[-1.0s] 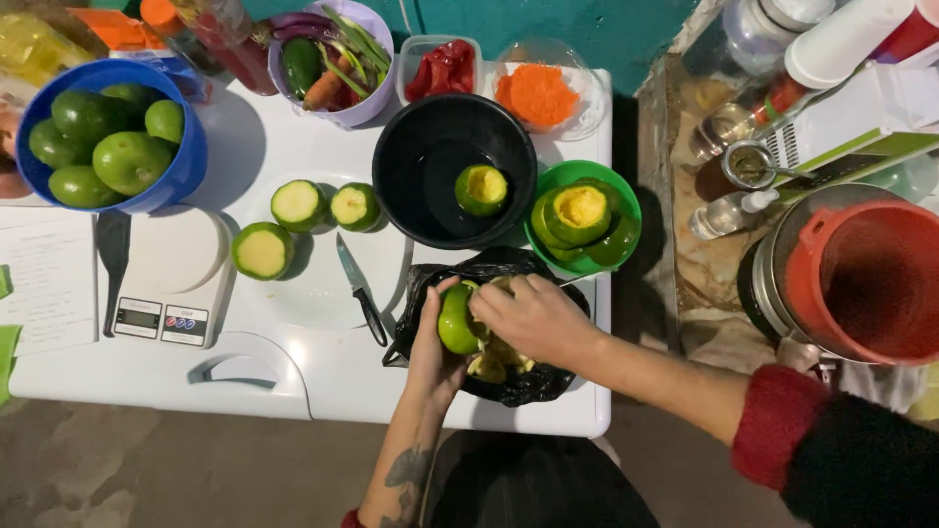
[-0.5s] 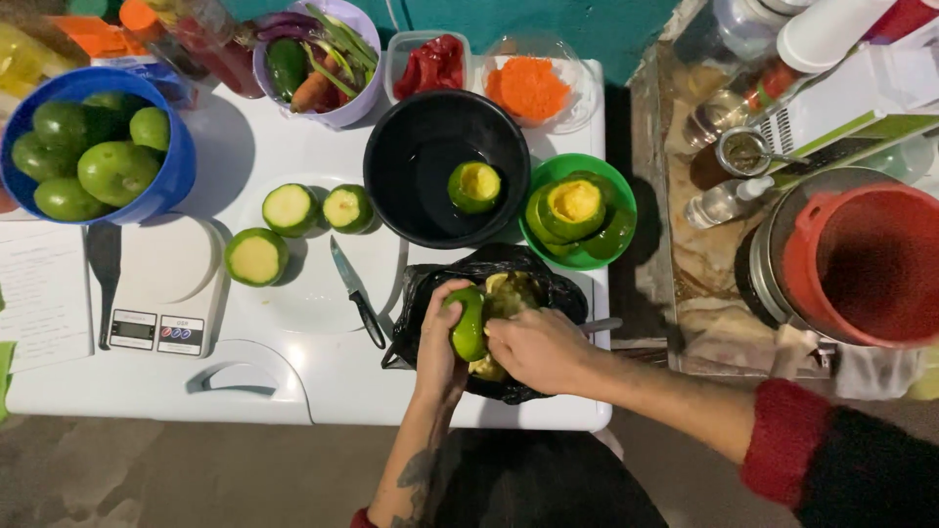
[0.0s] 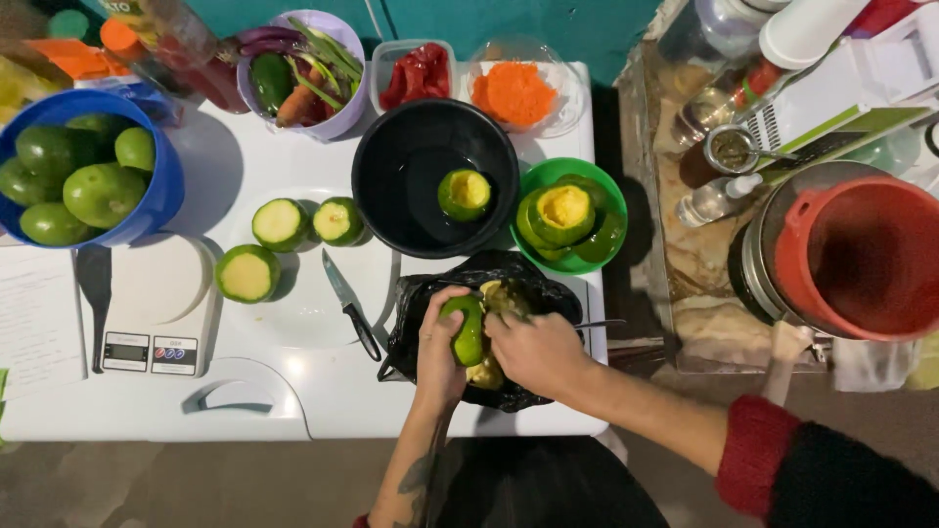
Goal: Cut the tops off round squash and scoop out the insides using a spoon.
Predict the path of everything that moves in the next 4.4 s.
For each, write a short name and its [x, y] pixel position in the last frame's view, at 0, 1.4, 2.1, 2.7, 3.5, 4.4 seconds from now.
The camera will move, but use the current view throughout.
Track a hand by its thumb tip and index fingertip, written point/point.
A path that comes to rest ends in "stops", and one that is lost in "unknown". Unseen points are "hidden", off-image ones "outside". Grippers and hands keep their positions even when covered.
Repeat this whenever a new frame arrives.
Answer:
round green squash: [465, 330] [445, 320] [464, 324] [464, 327] [413, 333] [436, 344]
metal spoon: [565, 327] [525, 366] [551, 326] [557, 331] [540, 338] [518, 322]
left hand: [457, 313]/[463, 288] [434, 324]/[441, 292] [448, 299]/[458, 286] [460, 308]/[466, 291] [370, 312]/[398, 286] [412, 308]/[436, 301]
right hand: [496, 337]/[498, 326] [497, 334]/[506, 350] [499, 335]/[493, 321] [498, 343]/[505, 336] [508, 330]/[521, 337] [472, 347]/[471, 337]

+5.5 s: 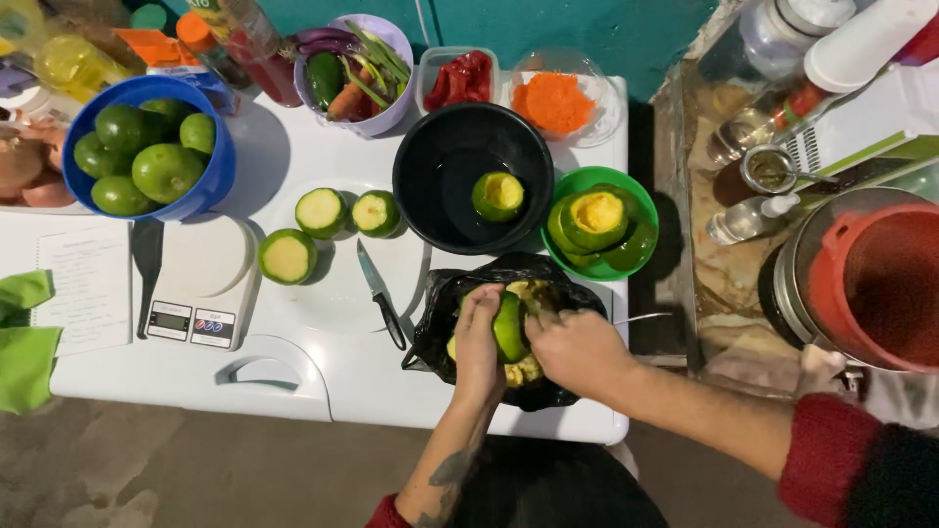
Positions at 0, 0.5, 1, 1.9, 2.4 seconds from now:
round green squash: [508, 326] [500, 320] [491, 328] [453, 318] [456, 325]
metal spoon: [602, 324] [598, 326] [561, 371] [594, 313] [565, 333]
left hand: [489, 297]/[500, 290] [492, 302]/[497, 288] [489, 325]/[498, 303] [423, 311]/[449, 291] [477, 340]/[450, 294]
right hand: [544, 342]/[545, 330] [531, 340]/[538, 337] [527, 349]/[546, 370] [557, 324]/[564, 317] [538, 328]/[545, 322]

